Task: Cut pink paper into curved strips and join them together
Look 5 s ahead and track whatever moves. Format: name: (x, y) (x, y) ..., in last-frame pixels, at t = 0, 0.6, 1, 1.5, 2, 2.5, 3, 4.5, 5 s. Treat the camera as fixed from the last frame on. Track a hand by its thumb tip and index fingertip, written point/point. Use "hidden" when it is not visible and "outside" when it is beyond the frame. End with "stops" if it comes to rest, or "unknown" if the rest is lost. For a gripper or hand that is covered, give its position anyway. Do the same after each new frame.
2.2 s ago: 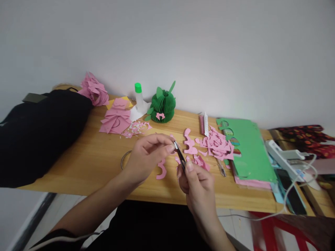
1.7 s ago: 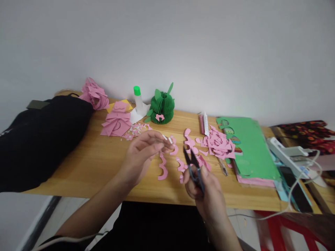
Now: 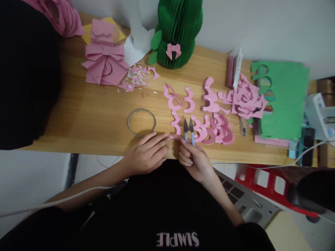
blue-handled thread snips: (189, 132) (188, 134) (188, 135) (188, 136) (188, 135) (198, 132) (199, 124) hidden (191, 123)
left hand: (165, 156)/(170, 148) (167, 159)/(172, 148) (166, 160)/(172, 149) (168, 161)/(170, 149) (171, 166)/(169, 147) (173, 161)/(184, 142) (174, 154)/(186, 137) (177, 154)/(177, 128) (181, 150)/(176, 128)
right hand: (181, 141)/(178, 141) (179, 144)/(173, 138) (179, 144)/(174, 139) (179, 145)/(173, 137) (180, 145)/(172, 136) (187, 141)/(181, 141) (186, 134)/(184, 139) unknown

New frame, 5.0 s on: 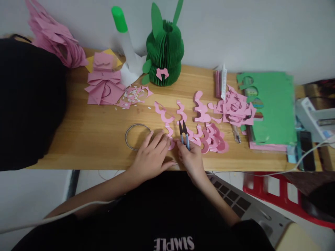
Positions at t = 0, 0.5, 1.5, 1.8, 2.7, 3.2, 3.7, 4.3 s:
blue-handled thread snips: (184, 134) (182, 135) (232, 142) (235, 144) (244, 142) (234, 141) (258, 128) (213, 96)
pink wavy paper strip: (163, 114) (163, 114) (169, 114) (161, 120) (151, 129) (146, 131) (173, 137) (219, 110)
left hand: (176, 161)/(171, 139) (174, 158)/(171, 140) (171, 116)/(170, 120) (161, 122)/(161, 123) (147, 134)/(147, 127) (150, 139)/(144, 129) (179, 131)/(175, 131) (242, 85)/(211, 107)
right hand: (177, 140)/(173, 143) (176, 141)/(174, 148) (236, 143)/(236, 143) (234, 142)/(238, 144) (244, 148)/(236, 148) (240, 144)/(233, 145) (271, 132)/(252, 129) (229, 111)/(212, 134)

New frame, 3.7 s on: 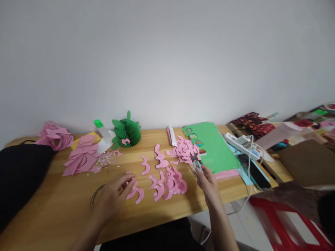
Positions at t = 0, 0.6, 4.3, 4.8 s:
blue-handled thread snips: (196, 162) (156, 152) (159, 138) (159, 138)
metal bangle ring: (102, 197) (102, 197) (104, 198) (82, 189)
pink wavy paper strip: (131, 188) (146, 163) (129, 178) (129, 178)
left hand: (135, 181)/(136, 182) (154, 146)/(147, 159) (116, 197)/(114, 191) (93, 194)/(93, 190)
right hand: (194, 165)/(192, 164) (153, 160)/(155, 177) unknown

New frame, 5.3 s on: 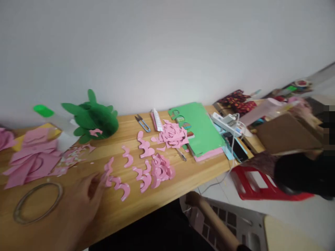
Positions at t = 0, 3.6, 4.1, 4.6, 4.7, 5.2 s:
pink honeycomb paper piece: (145, 146) (145, 146) (145, 146) (145, 146) (145, 145) (137, 145)

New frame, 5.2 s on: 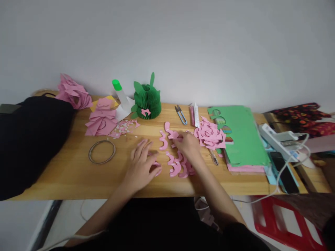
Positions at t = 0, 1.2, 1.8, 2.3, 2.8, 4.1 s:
pink wavy paper strip: (157, 169) (151, 160) stops
pink honeycomb paper piece: (172, 133) (167, 155) (168, 161) (168, 162) (166, 160) (129, 147)
bunch of pink curved strips: (181, 166) (181, 166) (187, 162) (187, 157) (186, 156) (167, 139)
left hand: (158, 164)/(158, 154) (153, 169)/(152, 157) (163, 170)/(161, 157) (164, 171)/(167, 157) (161, 170)/(161, 167) (123, 160)/(121, 158)
right hand: (176, 140)/(177, 138) (166, 166)/(167, 166) (183, 168)/(196, 157) (181, 162)/(192, 150) (189, 166)/(195, 157) (184, 148)/(185, 139)

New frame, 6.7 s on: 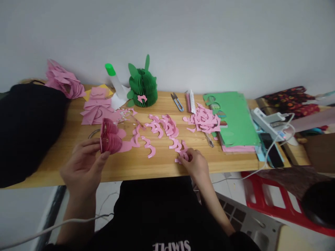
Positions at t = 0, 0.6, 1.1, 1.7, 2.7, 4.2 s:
pink honeycomb paper piece: (112, 138) (108, 142) (109, 141) (110, 138) (163, 159) (175, 157)
pink wavy paper strip: (180, 149) (186, 153) (207, 156) (170, 124) (183, 136) (172, 153)
left hand: (110, 151)/(102, 149) (105, 154)/(97, 152) (107, 154)/(101, 152) (106, 151)/(103, 149) (157, 167)/(156, 165) (177, 156)/(181, 155)
right hand: (180, 156)/(184, 159) (187, 156)/(191, 159) (207, 163)/(210, 163) (166, 121)/(172, 122) (189, 141)/(188, 145) (188, 161)/(184, 158)

